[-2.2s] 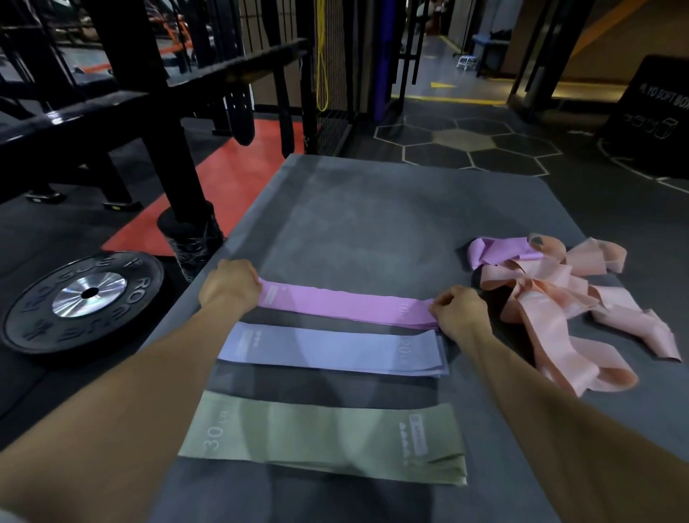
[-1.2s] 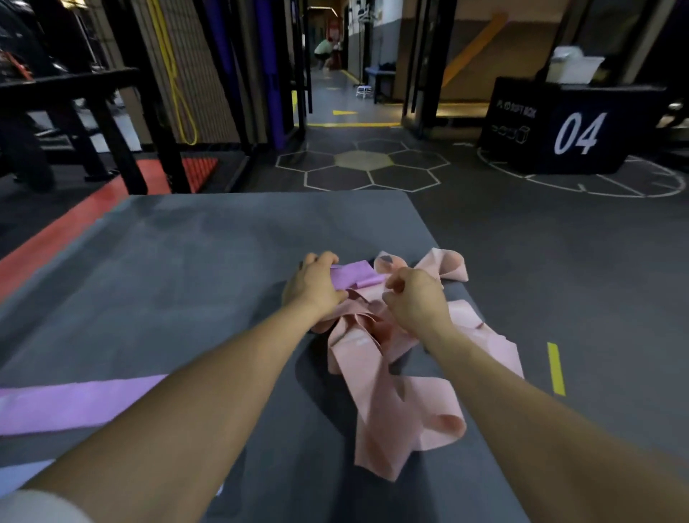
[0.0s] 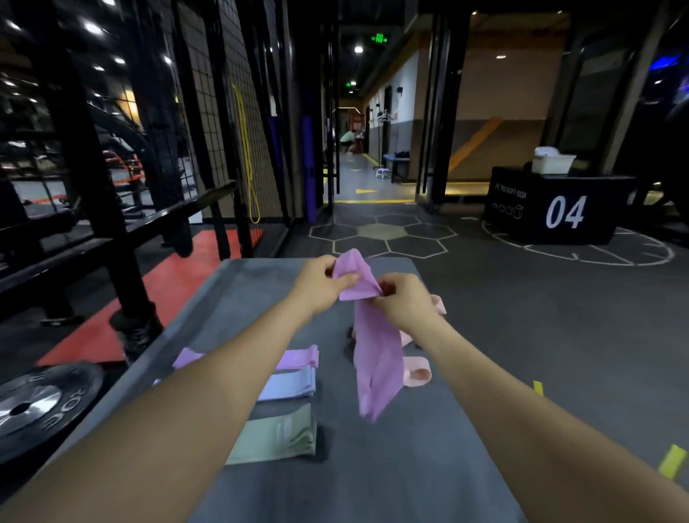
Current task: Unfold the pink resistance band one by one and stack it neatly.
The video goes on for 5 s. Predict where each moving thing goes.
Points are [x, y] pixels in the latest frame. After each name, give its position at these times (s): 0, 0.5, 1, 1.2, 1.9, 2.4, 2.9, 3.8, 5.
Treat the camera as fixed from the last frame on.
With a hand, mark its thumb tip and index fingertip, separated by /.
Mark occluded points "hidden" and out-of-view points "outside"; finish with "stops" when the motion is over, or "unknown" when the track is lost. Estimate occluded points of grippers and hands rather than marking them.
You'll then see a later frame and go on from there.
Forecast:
purple resistance band: [374, 334] [352, 367] [365, 396] [389, 395] [378, 390] [372, 393] [373, 389] [370, 380] [406, 444]
left hand: [358, 275]/[350, 271] [352, 323]/[343, 325] [350, 343]/[347, 339] [348, 351]/[347, 345] [369, 328]/[366, 329] [360, 313]/[360, 316] [364, 326]/[361, 307] [379, 332]/[377, 325] [370, 441]/[351, 444]
right hand: [368, 296]/[373, 301] [371, 317]/[363, 328] [393, 314]/[387, 330] [399, 315]/[394, 333] [401, 316]/[384, 313] [388, 345]/[383, 352] [399, 338]/[388, 318] [394, 305]/[388, 307] [468, 429]/[469, 424]

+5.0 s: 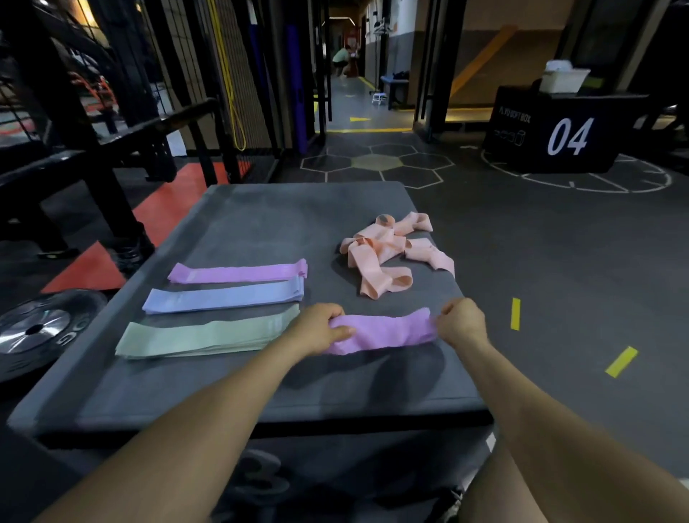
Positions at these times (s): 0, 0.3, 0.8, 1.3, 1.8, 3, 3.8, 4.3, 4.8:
purple resistance band: [384, 331] [365, 340] [369, 340] [370, 335] [371, 342] [357, 322] [369, 323] [391, 356] [397, 358]
left hand: [351, 328]/[333, 329] [368, 337]/[356, 337] [337, 336]/[338, 332] [327, 334]/[326, 341] [330, 338]/[335, 331] [330, 322]/[321, 315] [307, 295]/[313, 303] [341, 345]/[341, 336] [352, 341]/[349, 344]
right hand: [441, 319]/[443, 317] [372, 333]/[359, 318] [397, 327]/[396, 329] [402, 325]/[400, 326] [403, 334]/[401, 334] [396, 322]/[390, 325] [393, 311]/[405, 326] [403, 338]/[418, 354] [412, 341]/[421, 356]

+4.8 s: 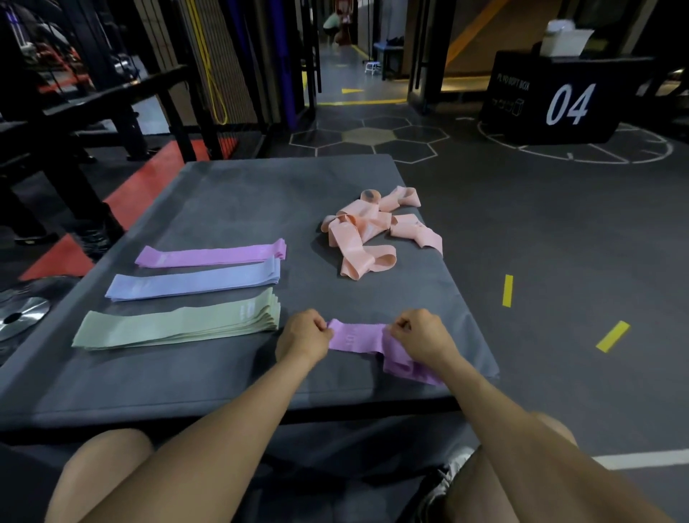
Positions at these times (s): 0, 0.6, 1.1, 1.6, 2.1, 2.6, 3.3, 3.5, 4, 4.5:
purple resistance band: [377, 343] [343, 305] [325, 310] [313, 334] [301, 232] [243, 240] [206, 249] [211, 255] stops
left hand: [329, 326]/[325, 330] [264, 260]/[257, 266] [247, 276]/[249, 267] [291, 253]/[298, 242] [306, 268]/[303, 266] [180, 266]/[163, 274] [136, 246]/[136, 243] [139, 247]/[141, 244] [142, 254]/[138, 250] [137, 256]/[150, 256]
right hand: [393, 325]/[402, 340] [372, 290]/[397, 314] [363, 331]/[396, 334] [300, 272]/[311, 253] [309, 162]/[311, 159] [334, 199]/[336, 194] [280, 238]/[277, 239] [278, 247]/[279, 246] [280, 242]/[286, 250] [284, 247]/[280, 250]

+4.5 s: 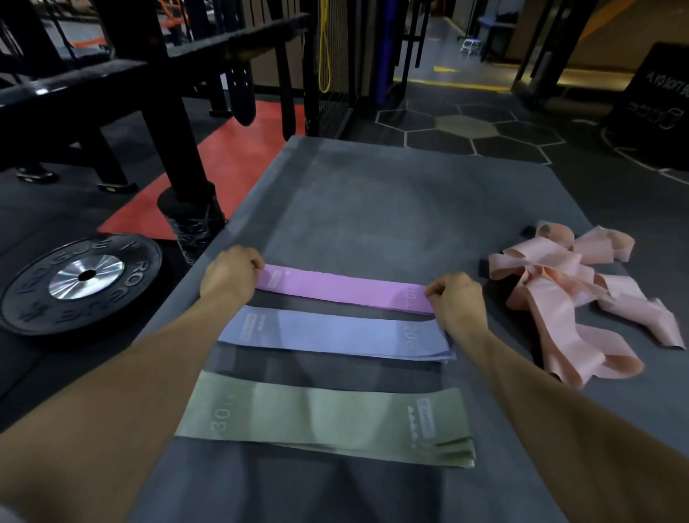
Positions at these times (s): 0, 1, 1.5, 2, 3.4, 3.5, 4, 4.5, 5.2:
pink resistance band: [571, 343] [577, 334] [622, 347] outside outside outside outside outside outside
left hand: [246, 266]/[259, 267] [548, 347]/[548, 328] [571, 347]/[571, 312] [685, 316]/outside outside outside [571, 496]/outside [477, 372]/[500, 382] [374, 394]/[373, 361]
right hand: [438, 291]/[429, 292] [588, 352]/[592, 340] [635, 331]/[625, 331] outside outside outside outside outside outside

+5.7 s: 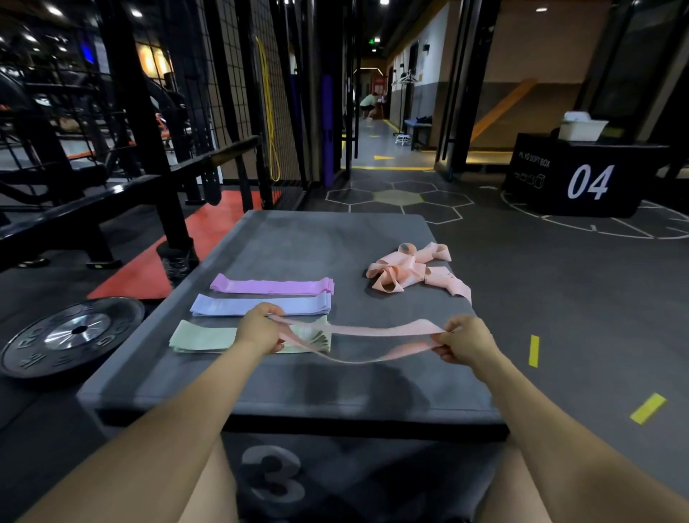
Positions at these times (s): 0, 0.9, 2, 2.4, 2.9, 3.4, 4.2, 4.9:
pink resistance band: [361, 340] [386, 393] [400, 382] [400, 379] [399, 375] [406, 374] [401, 372] [401, 372]
left hand: [264, 323]/[283, 313] [304, 398]/[312, 382] [323, 368]/[318, 361] [314, 366]/[316, 363] [316, 363]/[318, 357] [326, 352]/[330, 350] [389, 294]/[386, 283] [389, 260]/[393, 257]
right hand: [435, 337]/[446, 334] [460, 389]/[465, 386] [493, 382]/[484, 374] [496, 372]/[488, 366] [493, 369]/[488, 368] [490, 367]/[479, 366] [416, 298]/[413, 293] [403, 277]/[408, 261]

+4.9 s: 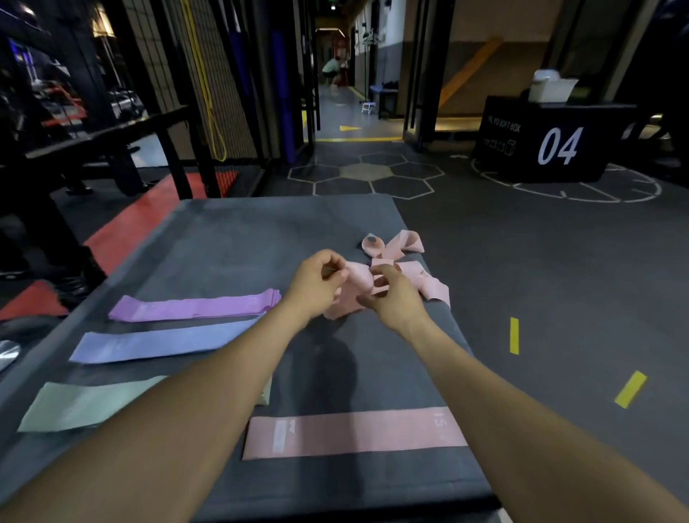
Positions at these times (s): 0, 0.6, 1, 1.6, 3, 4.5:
pink resistance band: [351, 287] [336, 270] [339, 274] [321, 296] [357, 320] [337, 366]
left hand: [342, 272]/[345, 271] [339, 234]/[319, 204] [334, 239]/[334, 233] [278, 222]/[283, 224] [332, 211]/[337, 233] [253, 322]/[251, 331]
right hand: [362, 295]/[368, 270] [371, 212]/[354, 210] [380, 203]/[373, 207] [370, 245]/[365, 251] [333, 246]/[332, 244] [393, 420]/[415, 418]

